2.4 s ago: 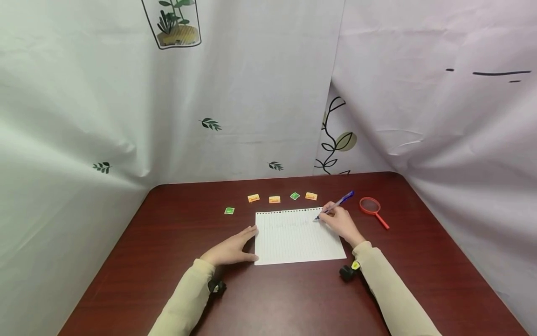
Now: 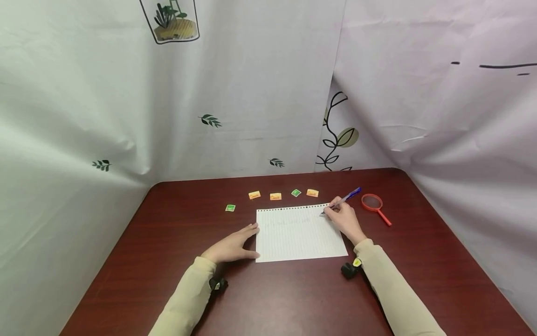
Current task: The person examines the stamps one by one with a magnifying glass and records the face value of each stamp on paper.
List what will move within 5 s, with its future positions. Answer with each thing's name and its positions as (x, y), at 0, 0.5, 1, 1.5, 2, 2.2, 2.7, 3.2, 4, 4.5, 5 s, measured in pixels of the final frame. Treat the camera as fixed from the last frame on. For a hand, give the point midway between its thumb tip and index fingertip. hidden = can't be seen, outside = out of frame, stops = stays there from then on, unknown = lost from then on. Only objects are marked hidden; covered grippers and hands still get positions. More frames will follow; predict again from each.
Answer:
blue ballpoint pen: (341, 202) (343, 201) (343, 202) (342, 201) (344, 201) (345, 200) (346, 199) (348, 199) (346, 187) (343, 196) hidden
right hand: (325, 210) (328, 209) (328, 210) (328, 211) (328, 210) (329, 210) (330, 209) (332, 208) (340, 202) (342, 209) unknown

